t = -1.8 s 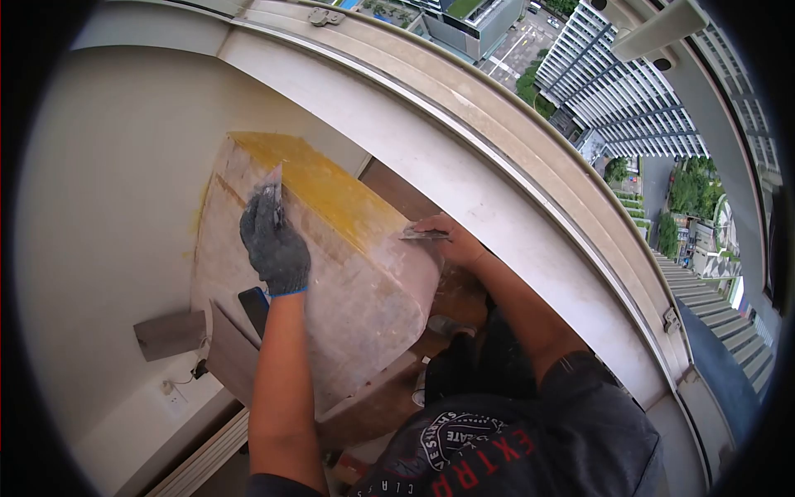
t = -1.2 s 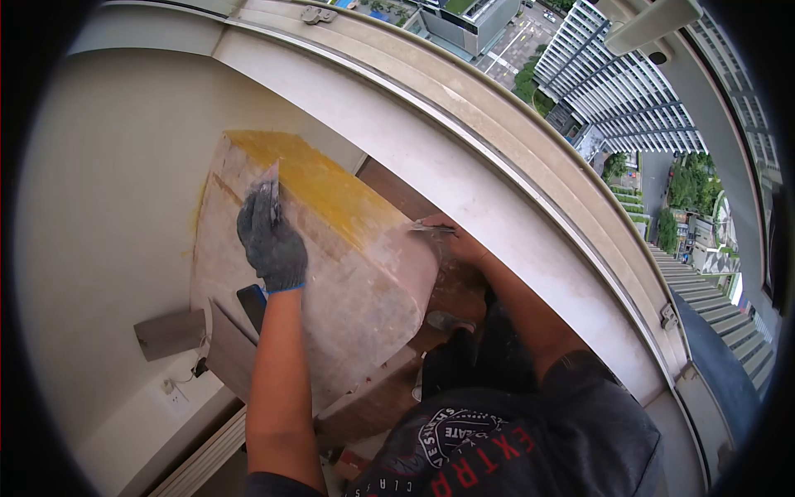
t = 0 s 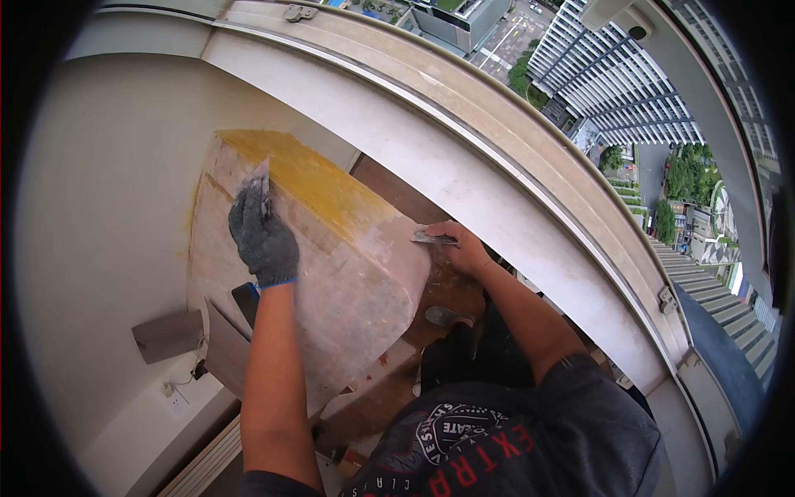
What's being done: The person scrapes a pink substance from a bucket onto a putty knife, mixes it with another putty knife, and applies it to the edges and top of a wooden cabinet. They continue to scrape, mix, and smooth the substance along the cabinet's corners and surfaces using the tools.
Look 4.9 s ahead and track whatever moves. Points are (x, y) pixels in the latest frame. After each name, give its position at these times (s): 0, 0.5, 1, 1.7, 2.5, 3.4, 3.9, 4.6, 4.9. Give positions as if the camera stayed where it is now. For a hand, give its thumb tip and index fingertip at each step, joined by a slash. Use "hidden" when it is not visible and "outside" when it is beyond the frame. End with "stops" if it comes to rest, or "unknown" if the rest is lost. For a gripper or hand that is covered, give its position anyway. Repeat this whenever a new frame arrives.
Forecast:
flat metal putty scraper: (434, 239) (415, 228) (423, 237) (404, 272) (433, 282) (390, 249) (448, 258) (422, 266) (431, 231)
right hand: (439, 241)/(428, 234) (418, 240)/(408, 223) (440, 252)/(418, 232) (431, 279)/(401, 265) (450, 282)/(421, 272) (410, 250)/(380, 240) (464, 273)/(437, 255) (433, 269)/(415, 259) (442, 244)/(425, 229)

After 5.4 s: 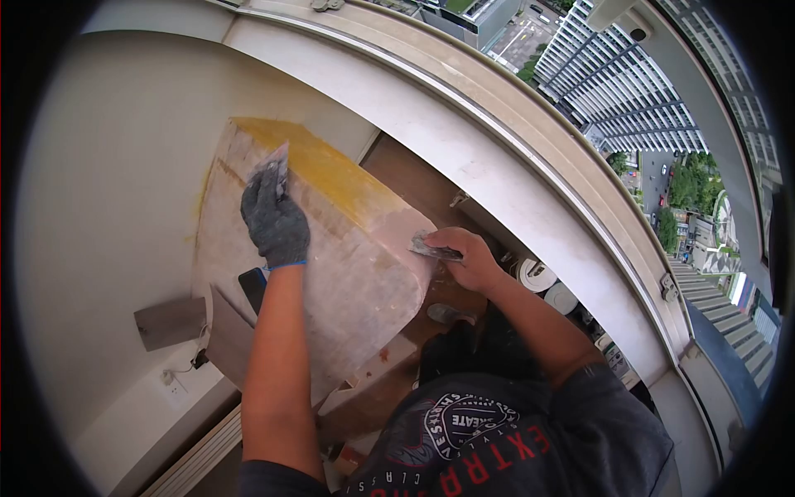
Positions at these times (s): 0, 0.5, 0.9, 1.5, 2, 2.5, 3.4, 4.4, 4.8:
flat metal putty scraper: (435, 250) (444, 238) (442, 272) (428, 228) (449, 265) (412, 212) (433, 203) (432, 199) (431, 220)
right hand: (445, 258)/(431, 243) (457, 251)/(437, 233) (451, 279)/(437, 262) (445, 237)/(425, 223) (460, 273)/(445, 256) (421, 218)/(407, 206) (449, 214)/(440, 201) (446, 203)/(440, 190) (434, 228)/(426, 219)

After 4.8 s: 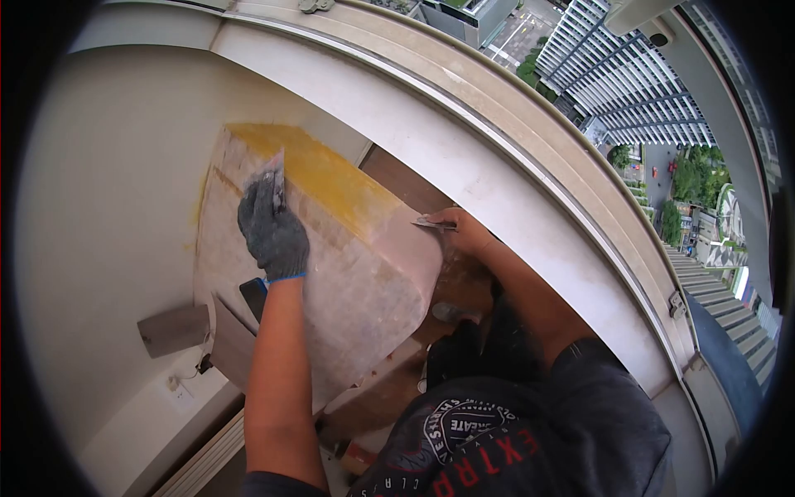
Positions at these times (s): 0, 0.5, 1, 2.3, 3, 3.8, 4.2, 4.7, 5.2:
flat metal putty scraper: (276, 171) (276, 174) (277, 174) (278, 177) (318, 403) (293, 480) (332, 403) (423, 344) (404, 360)
flat metal putty scraper: (434, 224) (425, 217) (421, 212) (470, 237) (504, 341) (341, 466) (486, 446) (547, 382) (535, 355)
left hand: (279, 182)/(277, 163) (274, 191)/(272, 173) (278, 191)/(273, 173) (278, 192)/(278, 172) (322, 407)/(312, 410) (283, 481)/(268, 471) (332, 408)/(326, 400) (401, 350)/(415, 337) (389, 360)/(406, 345)
right hand: (437, 232)/(429, 223) (427, 223)/(419, 216) (436, 208)/(427, 200) (473, 251)/(470, 242) (536, 337)/(513, 322) (329, 464)/(332, 458) (505, 447)/(471, 432) (574, 374)/(539, 354) (561, 346)/(526, 332)

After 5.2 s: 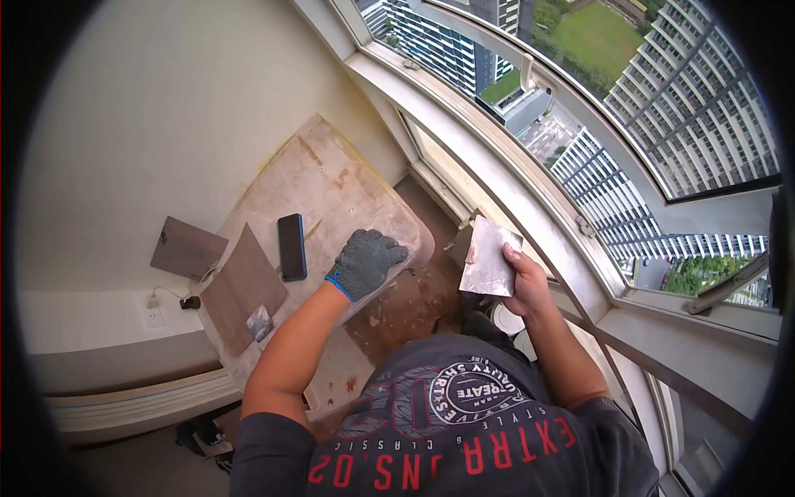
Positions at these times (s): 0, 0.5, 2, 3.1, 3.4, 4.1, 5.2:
flat metal putty scraper: (400, 265) (417, 249) hidden (395, 190) (359, 198) (363, 241) (353, 287)
flat metal putty scraper: (491, 258) (483, 265) (486, 270) (485, 268) (490, 269) (490, 277) (478, 273)
left hand: (390, 260)/(404, 254) (414, 255)/(409, 244) (414, 211)/(411, 203) (389, 186)/(389, 161) (366, 220)/(378, 213) (356, 237)/(347, 223) (346, 291)/(344, 277)
right hand: (507, 247)/(484, 243) (493, 255)/(476, 252) (495, 260)/(481, 257) (495, 257)/(479, 253) (500, 257)/(484, 252) (498, 268)/(489, 268) (489, 264)/(475, 260)

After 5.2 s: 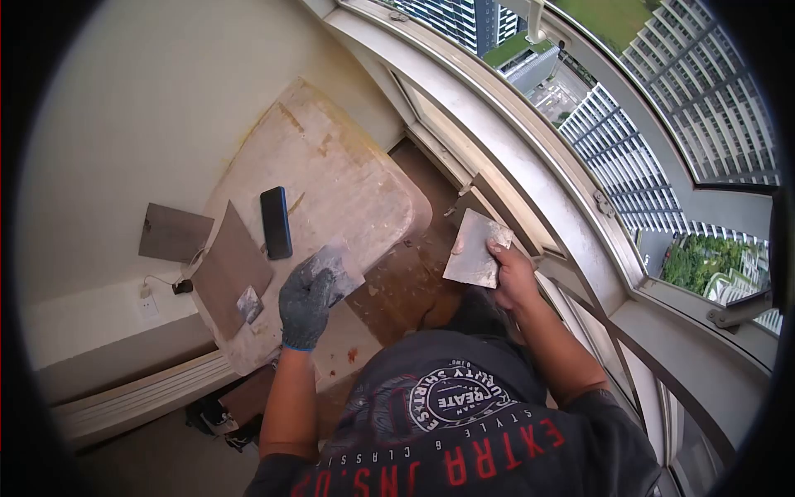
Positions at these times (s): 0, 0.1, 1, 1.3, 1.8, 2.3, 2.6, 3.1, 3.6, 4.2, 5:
flat metal putty scraper: (335, 270) (325, 293) (267, 432) (255, 431) (241, 370) (235, 338) (241, 339) (244, 345) (250, 349) (243, 333) (252, 353)
flat metal putty scraper: (478, 250) (455, 253) (265, 420) (226, 372) (220, 330) (214, 333) (213, 330) (217, 328) stops
left hand: (328, 274)/(326, 258) (318, 299)/(315, 282) (263, 434)/(260, 425) (254, 437)/(251, 429) (244, 376)/(242, 369) (238, 344)/(236, 337) (246, 345)/(242, 339) (248, 351)/(244, 344) (252, 353)/(249, 346) (247, 341)/(244, 332) (253, 356)/(251, 350)
right hand: (491, 240)/(475, 234) (469, 244)/(455, 237) (267, 419)/(258, 418) (215, 372)/(228, 367) (204, 327)/(219, 320) (200, 323)/(215, 329) (204, 322)/(216, 330) (204, 320)/(219, 322) (204, 320)/(222, 315) stops

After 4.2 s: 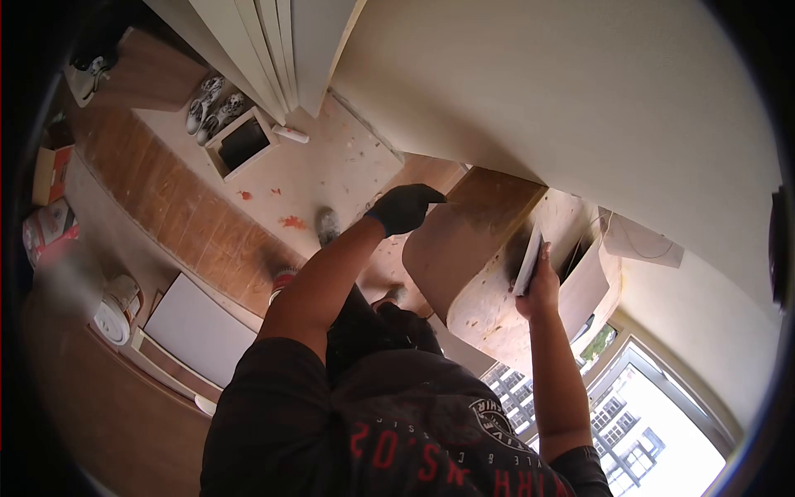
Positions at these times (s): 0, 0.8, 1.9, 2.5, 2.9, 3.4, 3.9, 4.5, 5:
flat metal putty scraper: (441, 206) (426, 258) (432, 214) (432, 229) (444, 278) (447, 267) (463, 245) (438, 246) (447, 231)
left hand: (420, 207)/(440, 204) (408, 244)/(423, 245) (413, 210)/(430, 211) (418, 229)/(434, 229) (426, 275)/(442, 270) (426, 254)/(442, 253) (441, 232)/(457, 231) (416, 240)/(433, 238) (423, 226)/(440, 225)

